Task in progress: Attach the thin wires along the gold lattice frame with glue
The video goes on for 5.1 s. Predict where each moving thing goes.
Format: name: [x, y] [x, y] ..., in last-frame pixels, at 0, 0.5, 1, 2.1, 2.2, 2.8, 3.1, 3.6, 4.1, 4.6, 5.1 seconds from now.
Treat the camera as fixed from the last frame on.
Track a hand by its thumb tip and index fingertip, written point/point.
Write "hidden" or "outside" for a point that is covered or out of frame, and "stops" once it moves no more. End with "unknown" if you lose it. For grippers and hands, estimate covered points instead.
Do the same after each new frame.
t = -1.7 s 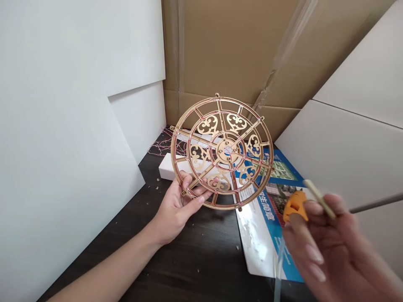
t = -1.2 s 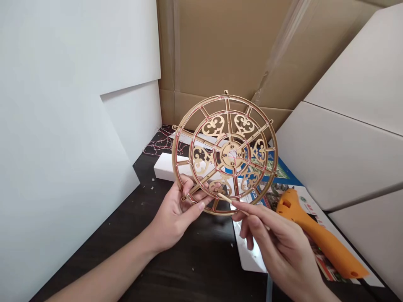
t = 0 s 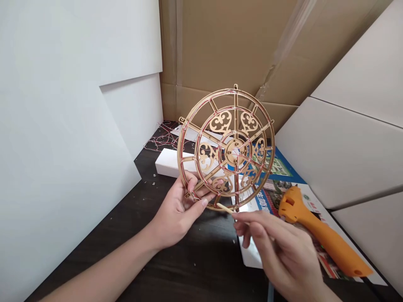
round gold lattice frame: [229, 151] [241, 152] [242, 155] [231, 156] stops
thin wooden stick: [236, 216] [230, 214] [229, 223] [237, 210] [237, 209] [226, 225] [232, 239] [237, 213] [234, 208] [246, 200] [235, 204]
left hand: [210, 197]/[193, 197] [212, 203]/[198, 203] [211, 204]/[199, 204] [212, 200]/[197, 198] stops
right hand: [250, 224]/[234, 218] [234, 227]/[222, 220] [247, 225]/[232, 233] [250, 220]/[237, 217] [249, 220]/[237, 216] [247, 230]/[230, 233] [258, 241]/[237, 249] [244, 216]/[231, 212] [247, 212]/[230, 206] [261, 204]/[244, 200] [246, 209]/[231, 205]

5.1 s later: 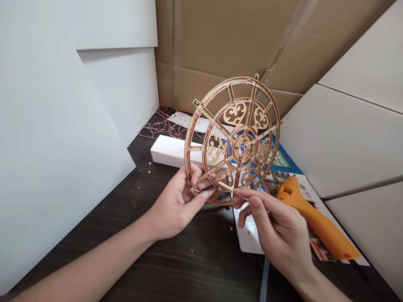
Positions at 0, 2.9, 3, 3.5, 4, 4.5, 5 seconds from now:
round gold lattice frame: [236, 143] [236, 150] [235, 150] [236, 156] stops
thin wooden stick: [237, 194] hidden hidden [226, 132] [232, 157] stops
left hand: [212, 190]/[195, 189] [207, 191]/[182, 182] [208, 192]/[183, 182] [212, 193]/[188, 185] stops
right hand: [248, 199]/[232, 194] [277, 202]/[275, 215] unknown

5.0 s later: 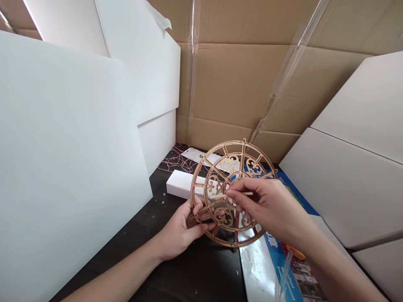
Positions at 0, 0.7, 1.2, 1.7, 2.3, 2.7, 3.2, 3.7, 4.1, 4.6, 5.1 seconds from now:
thin wooden stick: [230, 195] [241, 191] [228, 193] [230, 215] [231, 193] [234, 210] [239, 193] [229, 195] [249, 193] [234, 185] [236, 187]
right hand: [227, 191]/[228, 202] [241, 188]/[242, 197] [233, 186]/[231, 194] [232, 200]/[236, 214] [235, 185]/[233, 192] [234, 196]/[238, 210] [241, 186]/[240, 195] [229, 187]/[232, 200] [256, 179]/[253, 189] [236, 181]/[235, 185] [238, 182]/[235, 187]

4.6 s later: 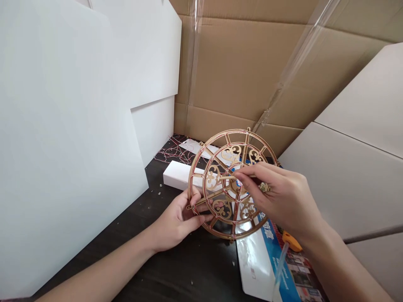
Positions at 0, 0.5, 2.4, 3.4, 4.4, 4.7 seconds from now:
round gold lattice frame: [234, 182] [234, 185] [237, 182] [242, 193] stops
thin wooden stick: [236, 177] [238, 179] [317, 258] [245, 179] [251, 182] [247, 184]
left hand: [211, 215]/[192, 209] [212, 216]/[194, 210] [213, 219]/[196, 217] [217, 227]/[199, 223] stops
right hand: [239, 174]/[237, 177] [240, 174]/[237, 180] [267, 256]/[273, 252] [242, 170]/[243, 178] [245, 175]/[242, 179] [243, 180]/[239, 183]

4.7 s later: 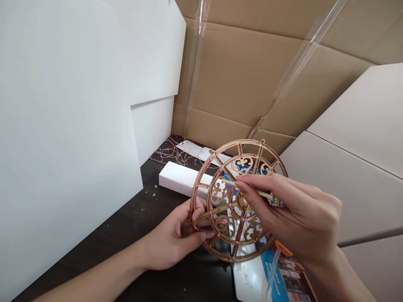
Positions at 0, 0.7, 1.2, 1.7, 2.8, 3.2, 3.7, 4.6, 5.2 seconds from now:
thin wooden stick: [247, 189] [247, 192] [247, 194] [257, 183] [255, 182] [246, 184] [247, 183] [257, 173] [242, 191]
right hand: [243, 185]/[240, 187] [248, 195]/[230, 187] [251, 196]/[239, 189] [254, 176]/[249, 170] [256, 173]/[254, 175] [245, 176]/[243, 176] [250, 173]/[249, 174] [256, 166]/[259, 163] [243, 185]/[242, 177]

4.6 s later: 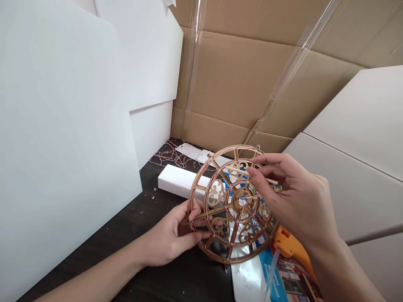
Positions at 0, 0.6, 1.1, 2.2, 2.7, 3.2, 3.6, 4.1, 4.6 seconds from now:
thin wooden stick: [252, 174] [238, 192] [251, 193] [246, 197] [245, 220] [248, 196] [245, 201] [244, 206] [236, 202]
right hand: [251, 168]/[254, 164] [239, 186]/[238, 178] [248, 183]/[246, 182] [243, 190]/[241, 191] [242, 213]/[239, 211] [245, 191]/[246, 194] [242, 196]/[244, 198] [240, 200]/[241, 205] [235, 195]/[238, 198]

